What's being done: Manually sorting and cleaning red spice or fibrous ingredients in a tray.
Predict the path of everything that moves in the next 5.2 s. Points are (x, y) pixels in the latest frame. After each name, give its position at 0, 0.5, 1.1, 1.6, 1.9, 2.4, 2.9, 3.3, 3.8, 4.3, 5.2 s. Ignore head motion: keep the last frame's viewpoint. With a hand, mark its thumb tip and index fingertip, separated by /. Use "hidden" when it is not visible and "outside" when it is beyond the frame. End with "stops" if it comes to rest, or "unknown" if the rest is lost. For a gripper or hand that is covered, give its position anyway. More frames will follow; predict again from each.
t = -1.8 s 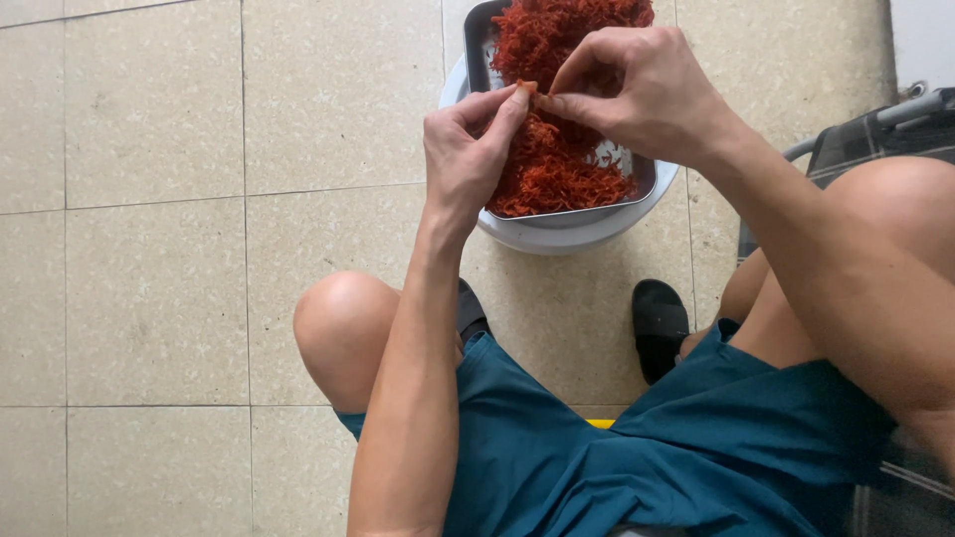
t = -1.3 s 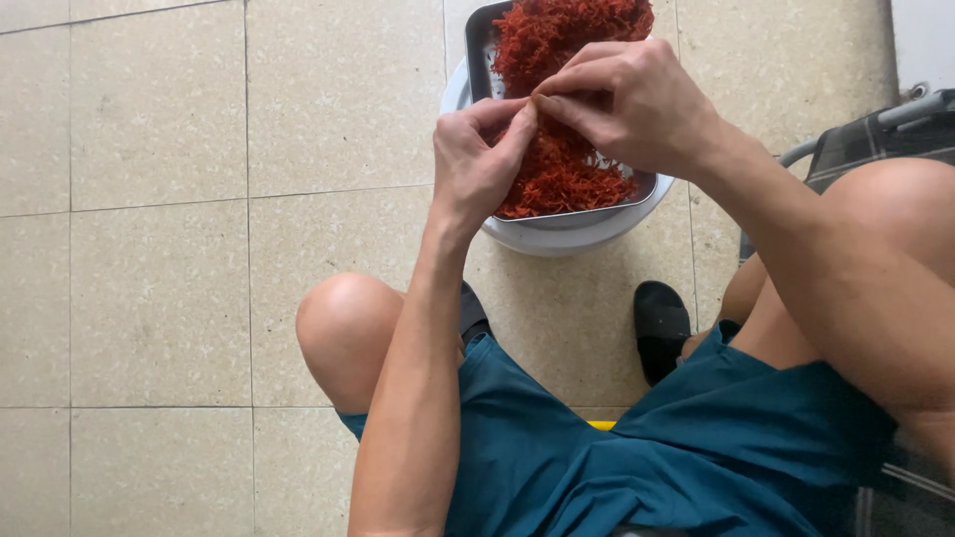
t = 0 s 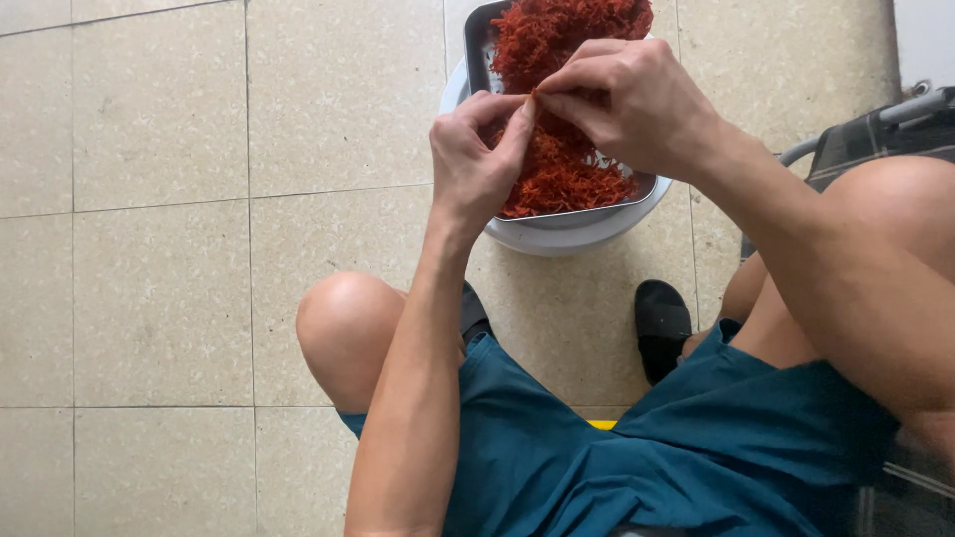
clump of red shredded fibers: (534, 95) (515, 108) (537, 132) (520, 100) (516, 95) (541, 94) (525, 88) (517, 103) (535, 81) (534, 78) (525, 86)
left hand: (533, 110)/(537, 103) (507, 116)/(510, 106) (523, 141)/(526, 132) (509, 89)/(525, 98) (495, 82)/(511, 87) (521, 96)/(527, 86) (503, 84)/(512, 81) (502, 90)/(499, 77) (532, 97)/(532, 75) (530, 97)/(532, 76) (518, 100)/(517, 89)
right hand: (554, 101)/(543, 91) (577, 57)/(575, 52) (589, 123)/(553, 116) (528, 116)/(528, 106) (565, 59)/(555, 68) (557, 62)/(558, 76) (544, 107)/(536, 75) (561, 83)/(546, 40) (558, 82)/(543, 42) (550, 97)/(544, 13) (569, 56)/(562, 50)

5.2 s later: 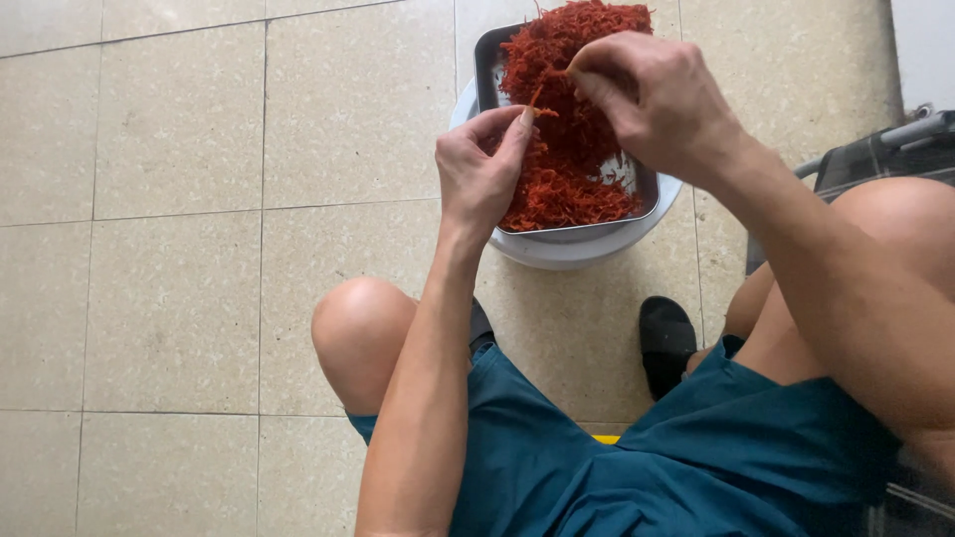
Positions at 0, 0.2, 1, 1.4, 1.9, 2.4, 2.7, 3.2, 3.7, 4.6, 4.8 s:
clump of red shredded fibers: (537, 107) (531, 111) (548, 114) (550, 111) (542, 127) (545, 132) (543, 147) (543, 155) (543, 164) (527, 106) (537, 96)
left hand: (530, 121)/(529, 110) (523, 117)/(522, 107) (546, 130)/(547, 117) (545, 127)/(545, 117) (535, 130)/(538, 121) (537, 139)/(538, 128) (540, 147)/(532, 146) (526, 162)/(531, 162) (528, 162)/(529, 161) (518, 101)/(529, 99) (525, 91)/(543, 94)
right hand: (580, 80)/(573, 75) (585, 82)/(586, 73) (571, 120)/(556, 109) (566, 114)/(555, 106) (576, 86)/(576, 86) (559, 89)/(560, 97) (583, 138)/(577, 125) (571, 144)/(567, 140) (565, 169)/(563, 161) (551, 122)/(549, 129) (546, 117)/(543, 114)

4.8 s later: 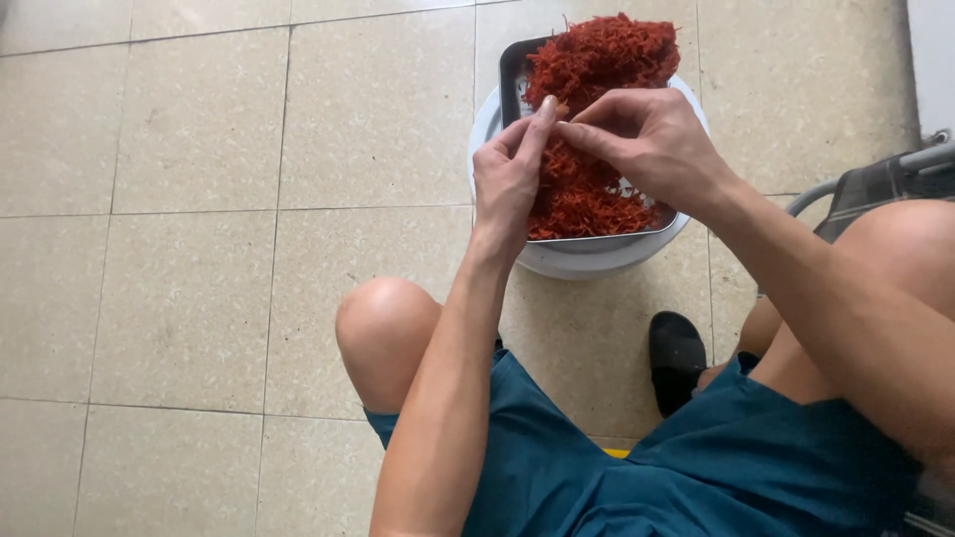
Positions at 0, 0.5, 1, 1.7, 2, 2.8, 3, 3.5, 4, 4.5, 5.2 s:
clump of red shredded fibers: (560, 115) (552, 116) (576, 116) (565, 120) (573, 124) (579, 130) (567, 128) (574, 128) (564, 121) (569, 128) (575, 130)
left hand: (549, 110)/(565, 113) (537, 114)/(549, 102) (557, 126)/(563, 114) (555, 133)/(562, 118) (562, 142)/(568, 129) (568, 146)/(571, 136) (560, 138)/(564, 126) (563, 141)/(560, 126) (558, 136)/(560, 120) (566, 145)/(565, 128) (563, 149)/(567, 132)
right hand: (568, 135)/(564, 132) (621, 75)/(616, 82) (600, 94)/(590, 100) (576, 132)/(570, 119) (590, 109)/(584, 111) (589, 113)/(587, 120) (614, 88)/(608, 96) (599, 99)/(592, 106) (577, 145)/(571, 141) (588, 145)/(580, 137) (595, 114)/(582, 131)

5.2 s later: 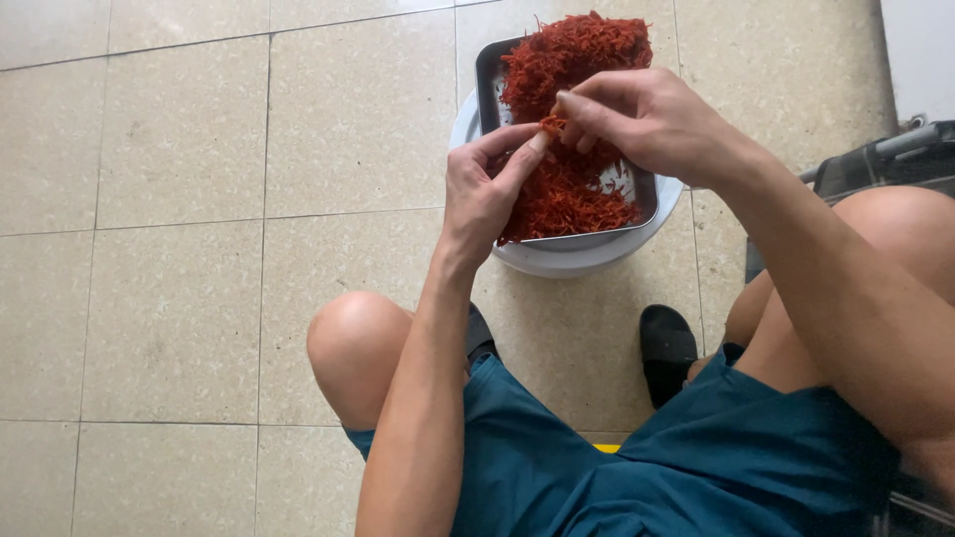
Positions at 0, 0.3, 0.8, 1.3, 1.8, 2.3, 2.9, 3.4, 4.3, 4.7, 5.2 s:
clump of red shredded fibers: (552, 127) (545, 131) (555, 141) (553, 144) (556, 146) (555, 169) (551, 159) (542, 159) (539, 140) (543, 146) (547, 132)
left hand: (541, 146)/(545, 129) (536, 144)/(542, 129) (545, 155)/(550, 141) (543, 155)/(550, 141) (546, 157)/(551, 140) (553, 171)/(538, 183) (544, 185)/(552, 157) (544, 170)/(538, 164) (541, 150)/(538, 148) (549, 159)/(548, 155) (541, 146)/(540, 130)
right hand: (571, 110)/(560, 128) (580, 102)/(582, 109) (576, 102)/(579, 108) (579, 92)/(583, 105) (563, 123)/(571, 130) (569, 166)/(566, 154) (563, 159)/(566, 151) (571, 139)/(571, 135) (572, 134)/(564, 131) (554, 146)/(547, 138) (559, 139)/(551, 136)

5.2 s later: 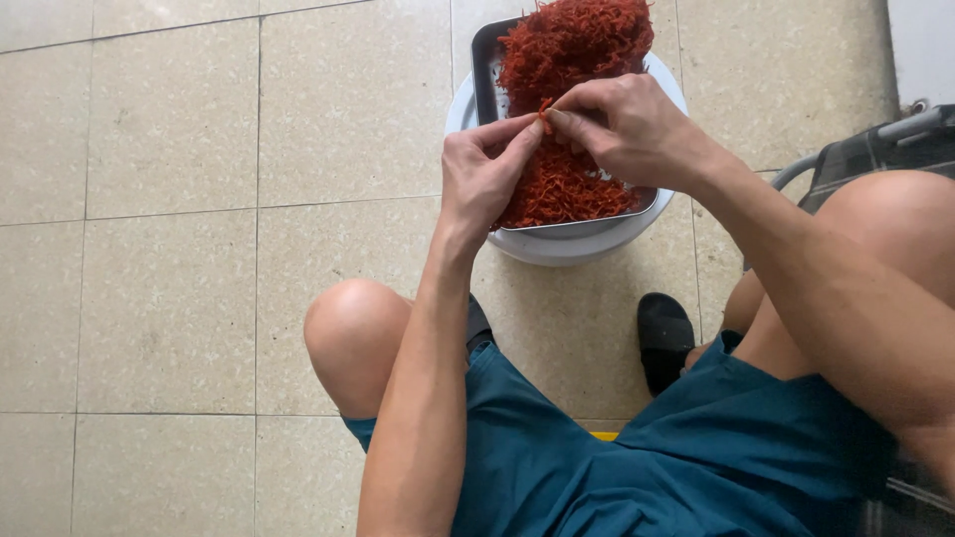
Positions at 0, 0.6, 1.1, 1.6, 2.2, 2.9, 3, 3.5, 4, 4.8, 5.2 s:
clump of red shredded fibers: (545, 116) (542, 118) (539, 110) (547, 118) (526, 115) (539, 130) (536, 118) (479, 284) (450, 282) (484, 121) (531, 115)
left hand: (539, 131)/(538, 114) (536, 133)/(537, 113) (516, 133)/(521, 122) (539, 116)/(542, 119) (513, 108)/(515, 116) (529, 132)/(535, 136) (526, 115)/(537, 122) (468, 284)/(487, 274) (444, 292)/(453, 289) (477, 114)/(483, 129) (529, 130)/(532, 122)
right hand: (558, 124)/(550, 121) (559, 124)/(555, 122) (573, 84)/(578, 94) (561, 116)/(555, 114) (548, 109)/(553, 112) (564, 135)/(558, 118) (568, 141)/(555, 116) (486, 291)/(486, 304) (453, 277)/(453, 284) (504, 141)/(503, 139) (554, 118)/(540, 126)

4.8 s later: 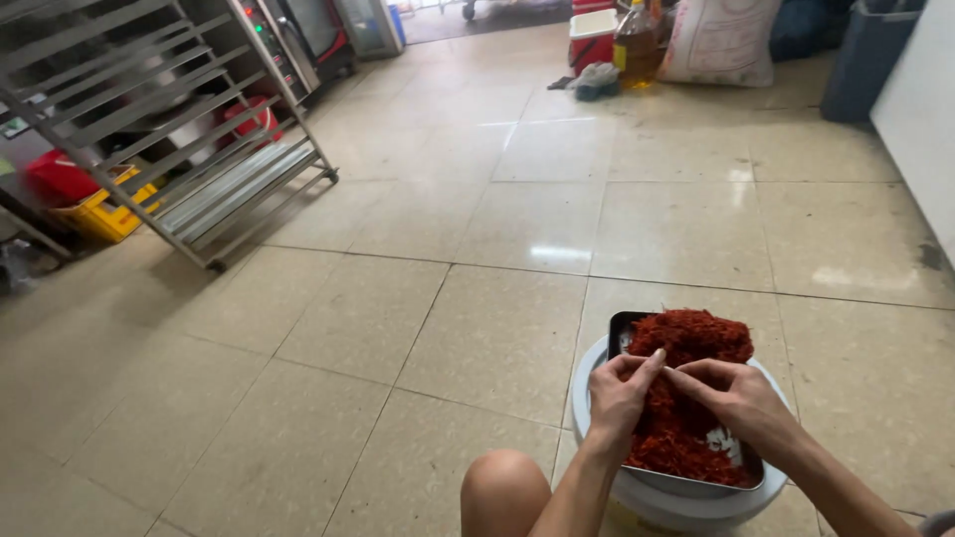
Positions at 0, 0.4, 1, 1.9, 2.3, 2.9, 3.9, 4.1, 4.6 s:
clump of red shredded fibers: (661, 362) (700, 369) (690, 356) (689, 355) (693, 363) (691, 371) (693, 362) (692, 362) (686, 359)
left hand: (660, 357)/(659, 368) (701, 380)/(699, 374) (702, 369)/(689, 352) (694, 367)/(692, 358) (681, 370)/(693, 375) (686, 372)/(694, 372) (693, 370)/(693, 361) (690, 371)/(689, 360) (689, 370)/(685, 365)
right hand: (675, 381)/(670, 378) (718, 377)/(703, 378) (700, 358)/(697, 351) (698, 358)/(703, 352) (712, 347)/(712, 355) (695, 367)/(696, 362) (701, 357)/(694, 355) (704, 356)/(692, 362) (702, 372)/(694, 363)

